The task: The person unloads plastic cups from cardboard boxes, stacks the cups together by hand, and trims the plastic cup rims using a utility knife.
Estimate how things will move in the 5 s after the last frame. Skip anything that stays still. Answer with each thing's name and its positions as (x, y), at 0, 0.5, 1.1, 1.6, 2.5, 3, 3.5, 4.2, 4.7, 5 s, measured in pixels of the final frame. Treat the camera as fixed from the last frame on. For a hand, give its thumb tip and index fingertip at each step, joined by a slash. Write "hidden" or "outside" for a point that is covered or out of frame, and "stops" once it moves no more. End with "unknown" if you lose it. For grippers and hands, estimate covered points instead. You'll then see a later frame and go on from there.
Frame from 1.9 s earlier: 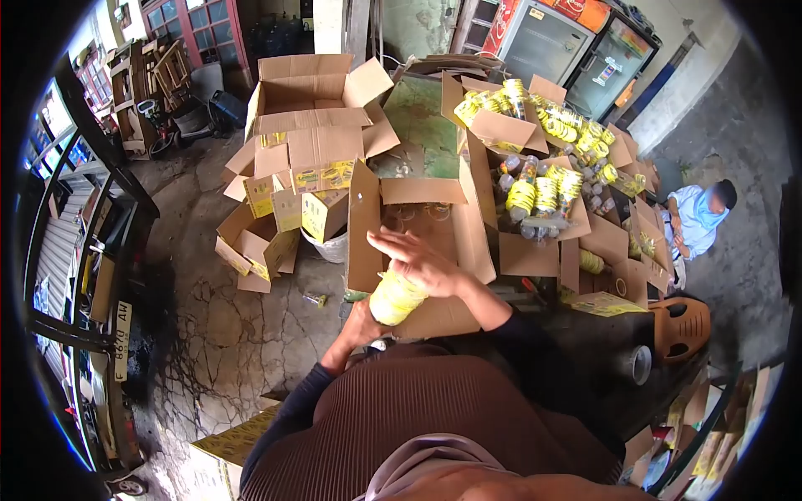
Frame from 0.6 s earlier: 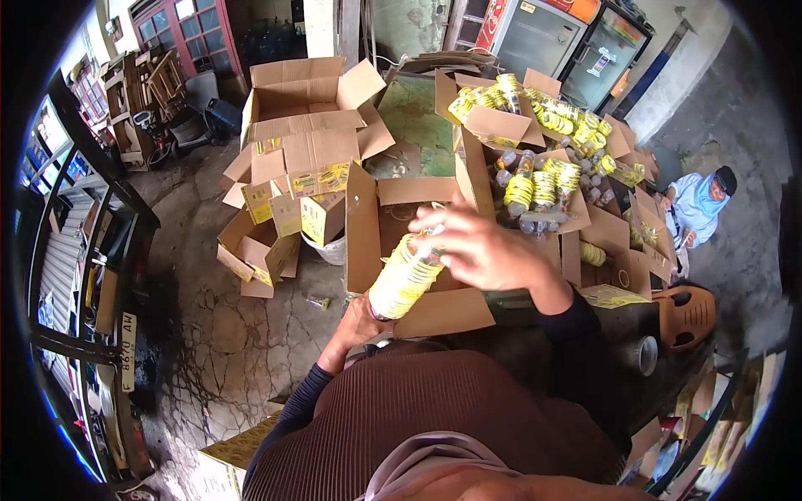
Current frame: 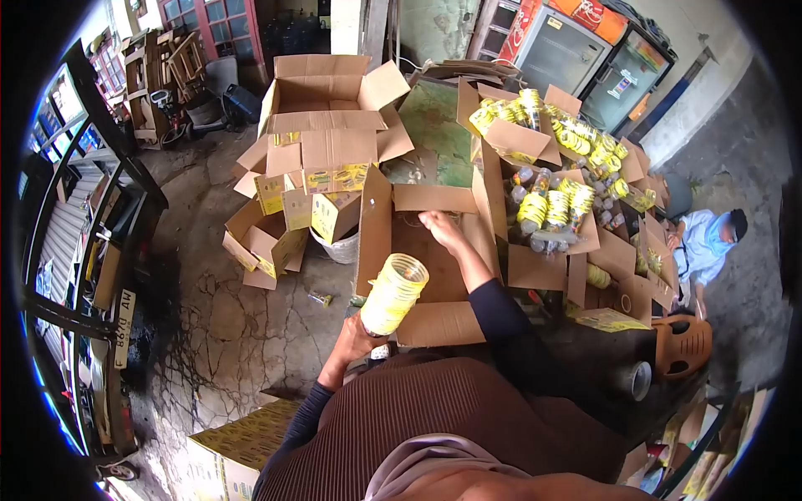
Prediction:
tall stack of yellow-rimmed plastic cups: (392, 296) (379, 307) (400, 289) (403, 300) (387, 280) (402, 287) (393, 301) (374, 295) (377, 297) (377, 302)
clear plastic cup with yellow rim: hidden (438, 197) (444, 240) hidden hidden hidden hidden hidden hidden hidden
clear plastic cup with yellow rim: hidden (414, 216) (414, 216) (414, 216) (434, 208) (439, 242) hidden hidden hidden hidden
clear plastic cup with yellow rim: hidden (410, 194) (410, 194) (410, 194) (410, 194) (410, 194) (410, 194) (410, 194) (400, 186) (441, 189)
clear plastic cup with yellow rim: hidden hidden hidden (460, 206) hidden hidden hidden (424, 199) (453, 209) (479, 218)
left hand: (387, 335)/(380, 309) (379, 344)/(371, 315) (392, 327)/(385, 300) (399, 325)/(396, 294) (380, 324)/(364, 292) (389, 320)/(377, 289) (393, 327)/(381, 292) (371, 333)/(352, 309) (374, 336)/(355, 309) (371, 342)/(354, 315)
right hand: (421, 213)/(416, 216) (432, 203)/(438, 180) (449, 238)/(444, 198) (401, 267)/(385, 230) (451, 216)/(449, 207) (447, 266)/(436, 246) (385, 276)/(372, 240) (416, 202)/(429, 182) (408, 210)/(405, 199) (419, 227)/(421, 217)

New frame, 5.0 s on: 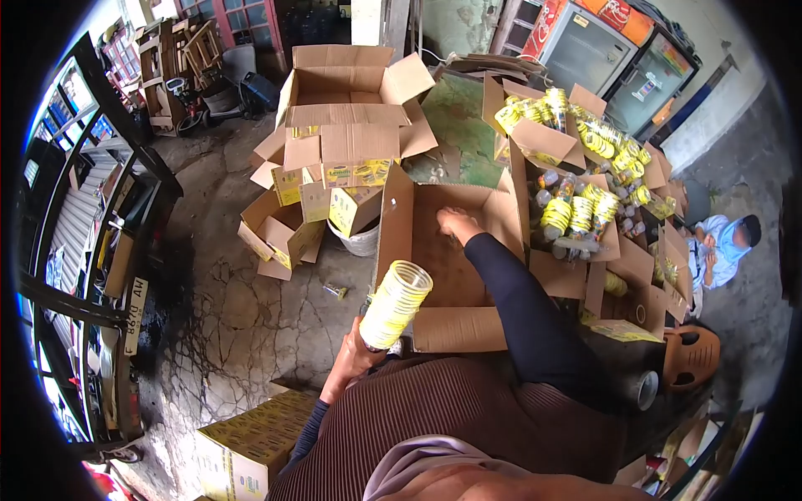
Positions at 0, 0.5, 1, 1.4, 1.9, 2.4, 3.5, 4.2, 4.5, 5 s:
tall stack of yellow-rimmed plastic cups: (395, 306) (459, 296) (601, 347) (649, 386) (670, 375) (694, 354) (698, 307) (689, 292) stops
clear plastic cup with yellow rim: (476, 209) (619, 257) (677, 355) hidden hidden hidden hidden hidden hidden hidden
clear plastic cup with yellow rim: (505, 226) (578, 265) (674, 385) (695, 395) (730, 384) hidden hidden hidden hidden hidden
left hand: (387, 346)/(371, 317) (429, 336)/(421, 303) (544, 364)/(555, 333) (599, 389)/(611, 364) (623, 380)/(641, 358) (633, 370)/(648, 350) (670, 333)/(664, 311) (674, 274)/(666, 262) (677, 274)/(667, 267) (671, 289)/(663, 285)
right hand: (440, 228)/(443, 217) (561, 239)/(575, 214) (646, 382)/(666, 349) (680, 390)/(684, 385) (719, 367)/(724, 359) (695, 328)/(695, 307) (670, 332)/(677, 313) (657, 320)/(655, 302) (668, 321)/(661, 310) (676, 313)/(667, 309)

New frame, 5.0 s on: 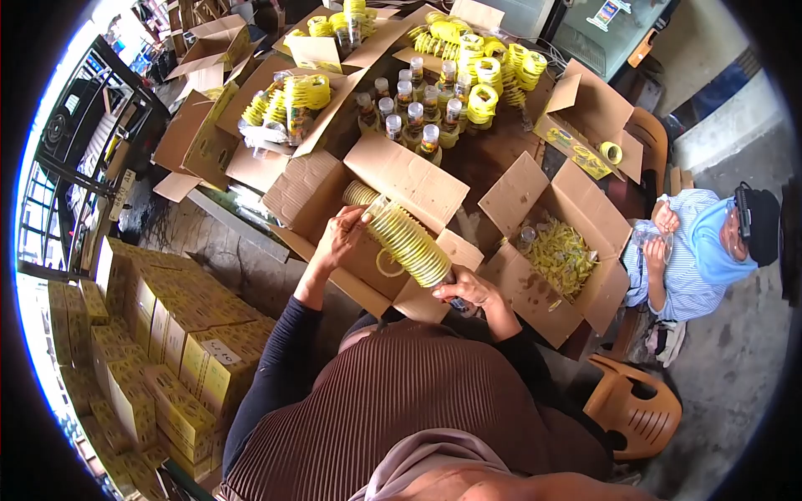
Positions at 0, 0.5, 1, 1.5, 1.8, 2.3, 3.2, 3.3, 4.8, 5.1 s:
tall stack of yellow-rimmed plastic cups: (409, 245) (396, 189) (357, 214) (362, 227) (363, 224) (350, 225) (340, 250) stops
stack of yellow-rimmed plastic cups: (361, 195) (361, 195) (361, 195) (361, 195) (361, 195) (361, 195) (349, 229) (349, 229) (343, 223) (343, 223)
clear plastic cup with yellow rim: (390, 262) (396, 262) (373, 265) (344, 244) (321, 227) (306, 222) (307, 215) (310, 214) (412, 237) (410, 251)
left hand: (367, 215)/(370, 208) (398, 262)/(391, 233) (374, 283)/(368, 249) (350, 263)/(337, 234) (332, 250)/(315, 219) (318, 243)/(296, 219) (320, 236)/(298, 214) (320, 234)/(299, 211) (407, 243)/(406, 218) (395, 244)/(388, 232)
right hand: (437, 290)/(431, 278) (418, 231)/(427, 211) (379, 244)/(392, 224) (390, 247)/(401, 231) (391, 244)/(406, 227) (379, 259)/(382, 244) (376, 251)/(377, 226) (375, 253)/(379, 223) (506, 325)/(512, 313) (495, 340)/(503, 328)

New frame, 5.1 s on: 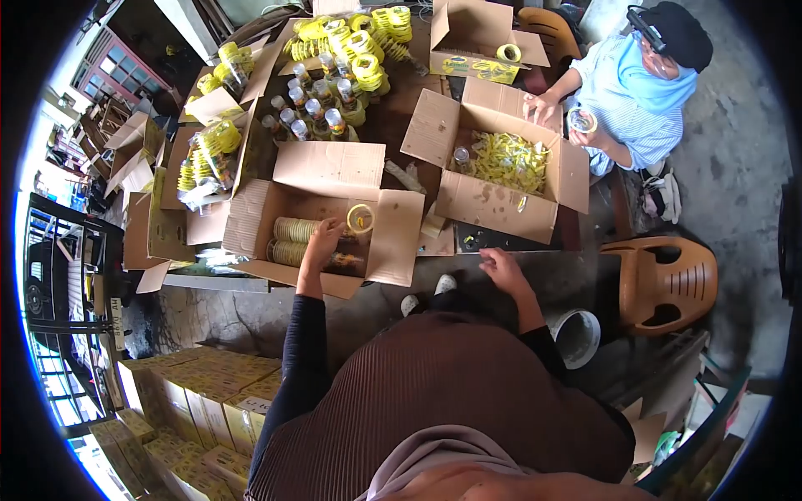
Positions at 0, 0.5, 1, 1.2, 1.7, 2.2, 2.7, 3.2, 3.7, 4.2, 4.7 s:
clear plastic cup with yellow rim: (460, 158) (460, 158) (463, 158) (456, 160) (480, 163) (518, 187) (510, 201) (510, 185) (492, 171) (463, 171) (431, 188)
left hand: (343, 221)/(335, 215) (368, 222)/(355, 214) (440, 194)/(421, 183) (477, 209)/(462, 198) (477, 165)/(481, 165) (518, 202)/(509, 175) (523, 215)/(504, 186) (517, 192)/(503, 175) (502, 181)/(480, 155) (482, 175)/(461, 156) (457, 186)/(432, 173)
right hand: (481, 262)/(482, 248) (494, 228)/(493, 213) (472, 168)/(469, 147) (458, 166)/(451, 143) (502, 190)/(501, 177) (524, 182)/(537, 177) (516, 186)/(520, 184) (515, 161)/(515, 167) (528, 168)/(526, 147) (525, 178)/(527, 171) (484, 224)/(477, 215)

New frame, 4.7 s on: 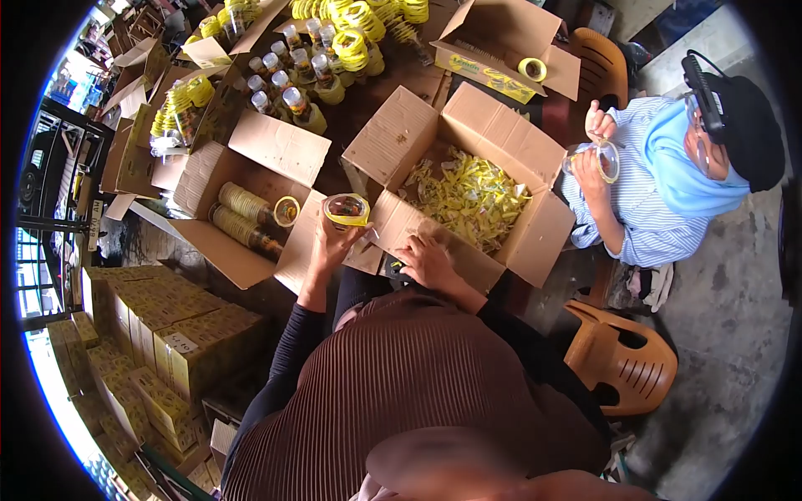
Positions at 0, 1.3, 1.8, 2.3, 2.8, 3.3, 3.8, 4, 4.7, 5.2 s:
clear plastic cup with yellow rim: (345, 213) (428, 225) (439, 234) (442, 235) (452, 230) (435, 237) (429, 233) (433, 237) (398, 212) (418, 215)
small utility knife blade: hidden (445, 227) hidden hidden hidden hidden hidden hidden (471, 216) (463, 209)
left hand: (370, 222)/(348, 196) (432, 241)/(432, 194) (435, 249)/(440, 206) (434, 248)/(441, 208) (445, 243)/(452, 203) (430, 255)/(438, 219) (427, 253)/(425, 220) (429, 248)/(425, 222) (420, 228)/(408, 195) (420, 232)/(419, 198)
right hand: (404, 263)/(400, 250) (439, 225)/(450, 217) (451, 227)/(456, 226) (453, 221)/(455, 219) (464, 213)/(464, 218) (449, 223)/(459, 218) (435, 215)/(443, 215) (446, 202)/(449, 206) (481, 213)/(480, 206) (462, 213)/(463, 205)

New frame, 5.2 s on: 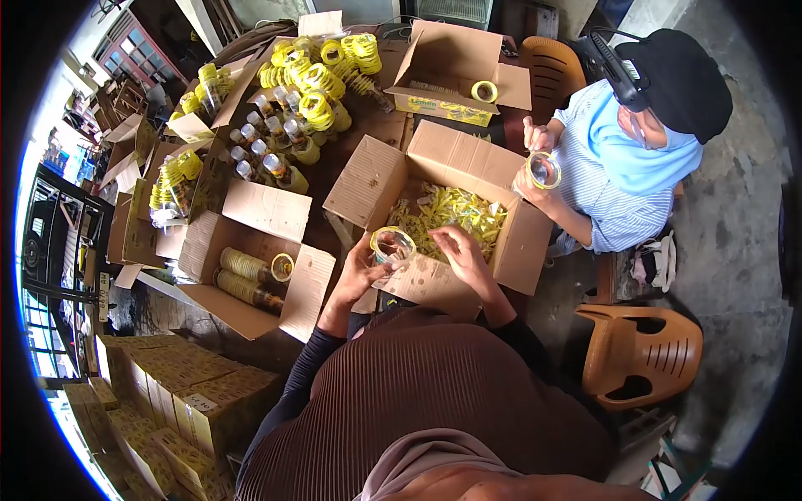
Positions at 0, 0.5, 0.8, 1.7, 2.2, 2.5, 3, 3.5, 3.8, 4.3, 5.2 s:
clear plastic cup with yellow rim: (391, 248) (393, 248) (391, 256) (398, 250) (402, 244) (407, 246) (404, 237) (393, 248) (394, 260) (338, 278) (259, 313)
small utility knife blade: (434, 235) (430, 248) (426, 237) (416, 257) (424, 250) (435, 251) (467, 239) (466, 243) (446, 248) hidden hidden
left hand: (395, 262)/(390, 233) (400, 256)/(387, 232) (386, 251)/(393, 236) (408, 260)/(394, 222) (413, 254)/(397, 227) (416, 258)/(401, 232) (411, 255)/(385, 207) (408, 263)/(386, 220) (402, 266)/(382, 221) (334, 264)/(325, 239) (252, 303)/(248, 276)
right hand: (433, 239)/(433, 232) (425, 246)/(424, 247) (431, 242)/(424, 224) (421, 254)/(418, 251) (430, 244)/(431, 242) (435, 237)/(436, 233) (464, 235)/(467, 231) (466, 241)/(468, 235) (445, 244)/(447, 239) (503, 256)/(504, 243) (487, 304)/(477, 306)

